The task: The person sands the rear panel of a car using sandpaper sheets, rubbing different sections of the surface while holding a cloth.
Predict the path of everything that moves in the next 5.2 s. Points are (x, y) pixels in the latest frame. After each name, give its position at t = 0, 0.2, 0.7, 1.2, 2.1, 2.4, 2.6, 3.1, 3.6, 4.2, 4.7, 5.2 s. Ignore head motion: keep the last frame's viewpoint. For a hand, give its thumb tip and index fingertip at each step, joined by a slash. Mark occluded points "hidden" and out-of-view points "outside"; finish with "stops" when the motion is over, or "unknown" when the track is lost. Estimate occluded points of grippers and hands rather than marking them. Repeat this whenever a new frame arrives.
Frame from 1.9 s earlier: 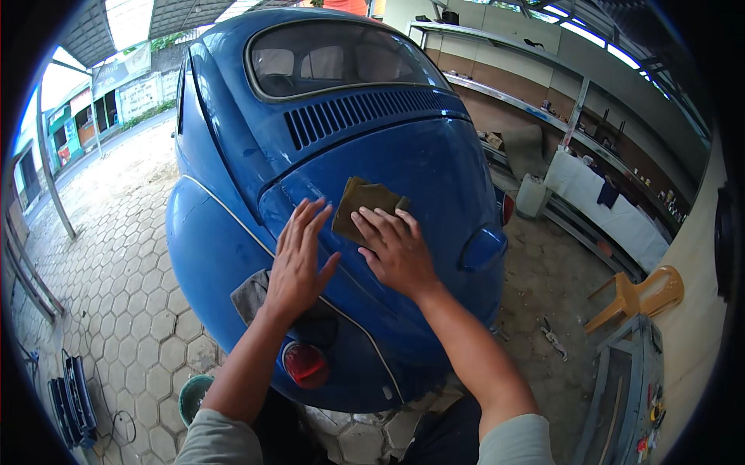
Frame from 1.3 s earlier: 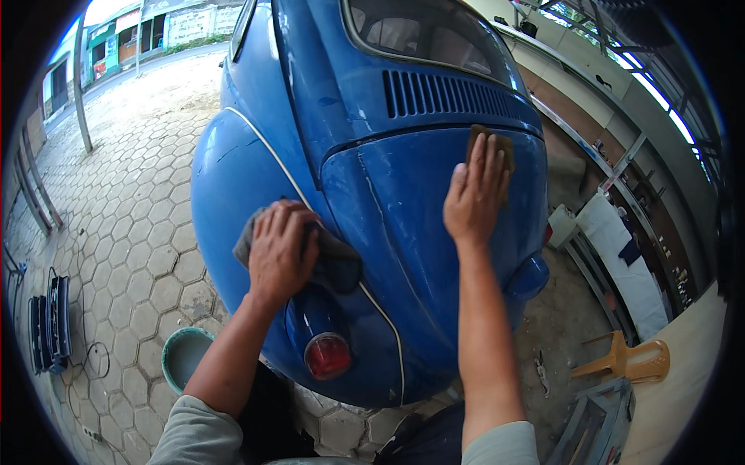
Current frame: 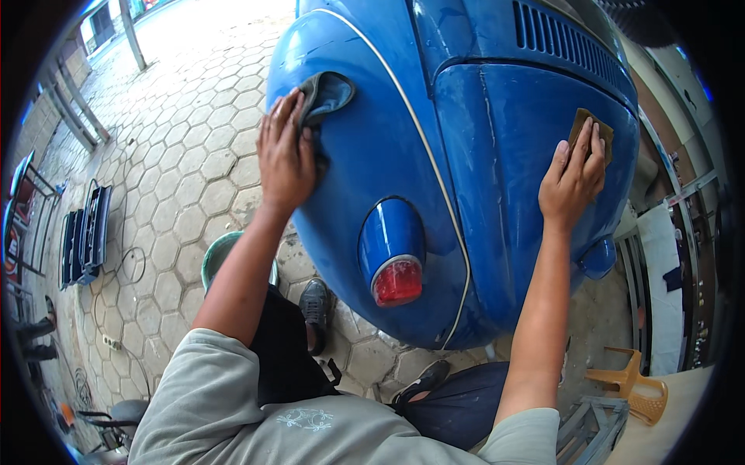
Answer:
brown sandpaper sheet: (590, 137) (590, 134) (589, 137) (585, 139) (593, 119) (501, 119) (610, 122) (612, 127) (593, 171) (583, 126) (524, 122) (525, 202)
dark grey cloth: (314, 113) (314, 196) (342, 170) (308, 27) (398, 124) (393, 119) (397, 121) (393, 121) (390, 122) (390, 122) (392, 125) (393, 127)
left hand: (304, 129)/(301, 94) (323, 218)/(302, 184) (344, 199)/(327, 159) (325, 32)/(308, 26) (408, 146)/(413, 121) (397, 143)/(401, 119) (400, 149)/(408, 122) (394, 145)/(400, 120) (396, 145)/(401, 119) (393, 144)/(400, 118) (397, 147)/(405, 119) (405, 144)/(411, 115)
right hand: (563, 142)/(585, 119) (563, 140)/(588, 117) (561, 144)/(586, 120) (557, 145)/(583, 121) (557, 120)/(577, 94) (479, 125)/(497, 83) (592, 122)/(611, 107) (600, 127)/(617, 118) (576, 183)/(590, 162) (553, 137)/(567, 103) (492, 147)/(496, 101) (524, 223)/(553, 194)

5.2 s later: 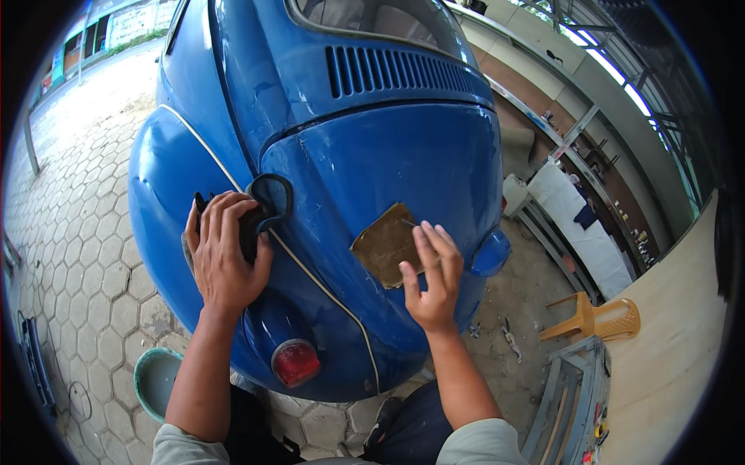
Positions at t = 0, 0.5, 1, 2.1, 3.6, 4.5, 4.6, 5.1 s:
brown sandpaper sheet: (389, 245) (389, 244) (391, 245) (410, 300) (409, 314) (385, 322) (387, 320) (369, 343)
dark grey cloth: (241, 223) (229, 237) stops
left hand: (256, 236)/(253, 205) (296, 258)/(299, 231) (355, 266)/(351, 231) (388, 289)/(376, 260) (366, 287)/(374, 288) (378, 299)/(384, 299) (372, 293)/(379, 296) (370, 310)/(378, 310)
right hand: (396, 264)/(414, 227) (410, 237)/(420, 225) (416, 256)/(419, 250) (431, 284)/(435, 282) (463, 310)/(466, 300) (413, 313)/(426, 305) (428, 318)/(437, 306) (369, 412)/(373, 367)

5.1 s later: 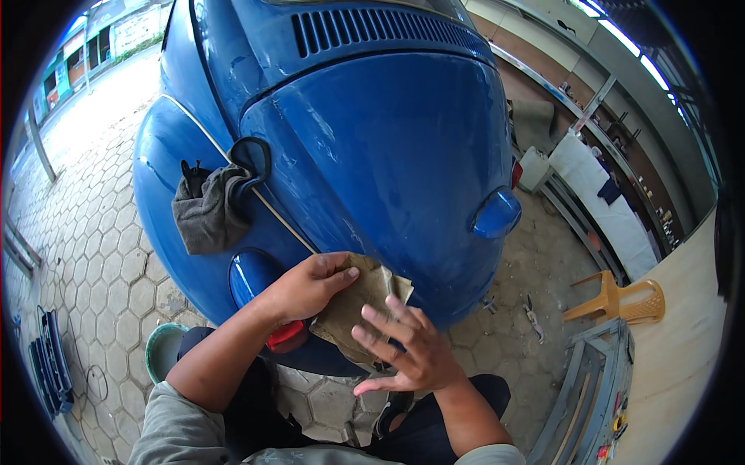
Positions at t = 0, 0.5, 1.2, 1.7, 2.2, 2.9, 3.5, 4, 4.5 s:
brown sandpaper sheet: (359, 308) (371, 309) (388, 232) (329, 144) (351, 194) (476, 85) (485, 114) (486, 88) (492, 149)
dark grey cloth: (215, 202) (215, 202) (230, 196) (233, 195) (230, 199) (233, 199) (238, 199) (238, 207) (235, 207)
left hand: (358, 271)/(371, 273) (360, 274)/(368, 277) (242, 202)/(227, 177) (248, 200)/(249, 181) (248, 194)/(253, 151) (251, 203)/(254, 151) (249, 206)/(253, 158) (247, 212)/(248, 166) (244, 199)/(244, 162)
right hand: (355, 384)/(355, 331) (377, 330)/(346, 303) (378, 261)/(363, 217) (324, 189)/(304, 136) (344, 227)/(329, 177) (451, 84)/(473, 65) (474, 113)/(491, 98) (472, 85)/(482, 72) (481, 138)/(493, 134)

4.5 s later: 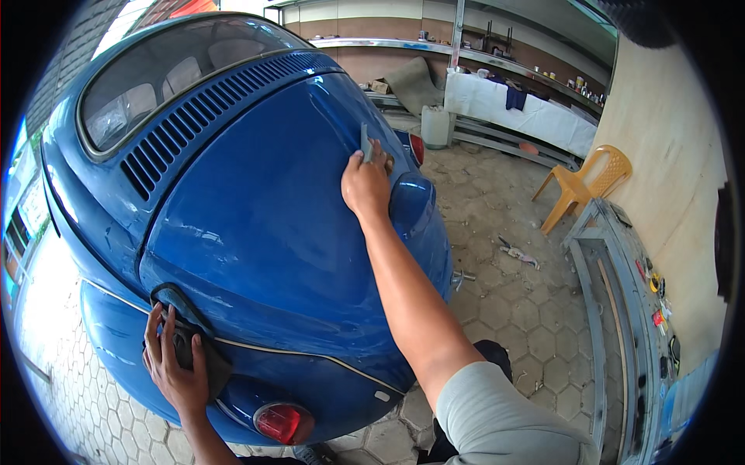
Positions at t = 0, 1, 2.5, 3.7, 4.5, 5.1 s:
brown sandpaper sheet: (372, 148) (372, 159) (377, 151) (386, 142) (342, 106) (332, 100)
left hand: (191, 338)/(169, 309) (186, 338)/(167, 311) (191, 334)/(168, 307) (209, 350)/(172, 308) stops
right hand: (356, 146)/(366, 132) (362, 160)/(379, 149) (366, 155)/(381, 143) (376, 151)/(379, 158) (335, 115)/(338, 93) (322, 108)/(332, 94)

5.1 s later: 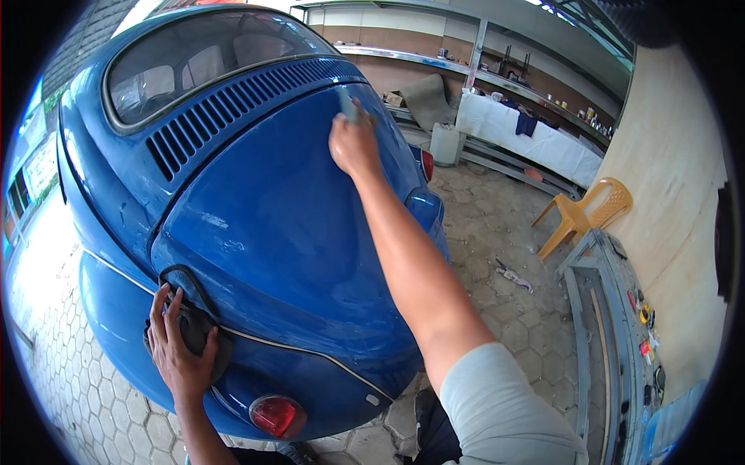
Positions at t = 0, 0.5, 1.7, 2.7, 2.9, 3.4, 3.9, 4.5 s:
brown sandpaper sheet: (353, 109) (385, 141) (379, 147) (373, 141) (386, 164) (385, 158) (347, 115) (391, 171)
right hand: (342, 116)/(352, 103) (372, 152)/(379, 142) (374, 158)/(379, 155) (367, 150)/(375, 137) (382, 177)/(390, 165) (377, 167)/(384, 162) (344, 123)/(355, 106) (387, 184)/(392, 174)

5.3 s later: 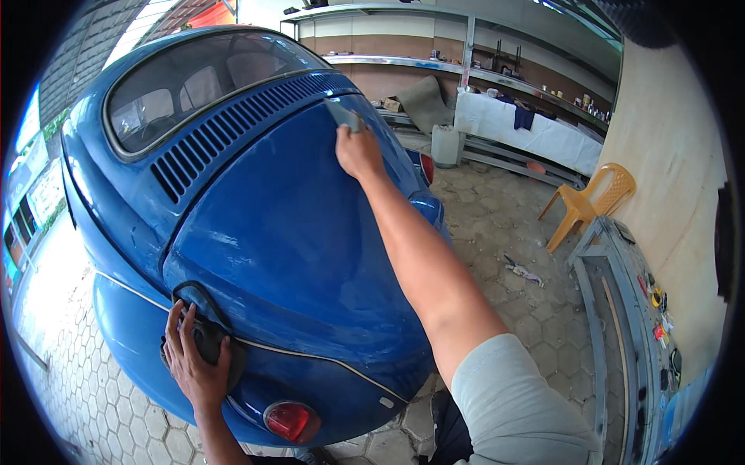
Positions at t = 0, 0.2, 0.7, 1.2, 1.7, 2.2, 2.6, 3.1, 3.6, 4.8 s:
brown sandpaper sheet: (346, 117) (338, 120) (386, 186) (376, 169) (325, 120) (381, 179) (367, 163) (292, 145) (237, 192) (194, 266)
dark grey cloth: (205, 341) (202, 344) (200, 342) (200, 342) (196, 344) (198, 343) (200, 344) (199, 344) (199, 343) (185, 332)
left hand: (217, 345)/(187, 308) (212, 346)/(185, 310) (210, 342)/(182, 306) (210, 342)/(182, 307) (208, 341)/(179, 310) (211, 339)/(182, 307) (210, 344)/(182, 310) (212, 347)/(184, 313) (214, 342)/(188, 310) (211, 330)/(174, 302)
right hand: (340, 127)/(347, 114) (336, 132)/(342, 111) (384, 197)/(392, 179) (368, 177)/(378, 168) (316, 128)/(323, 111) (375, 188)/(383, 174) (363, 171)/(375, 161) (277, 160)/(290, 124) (230, 222)/(237, 171) (207, 295)/(182, 254)

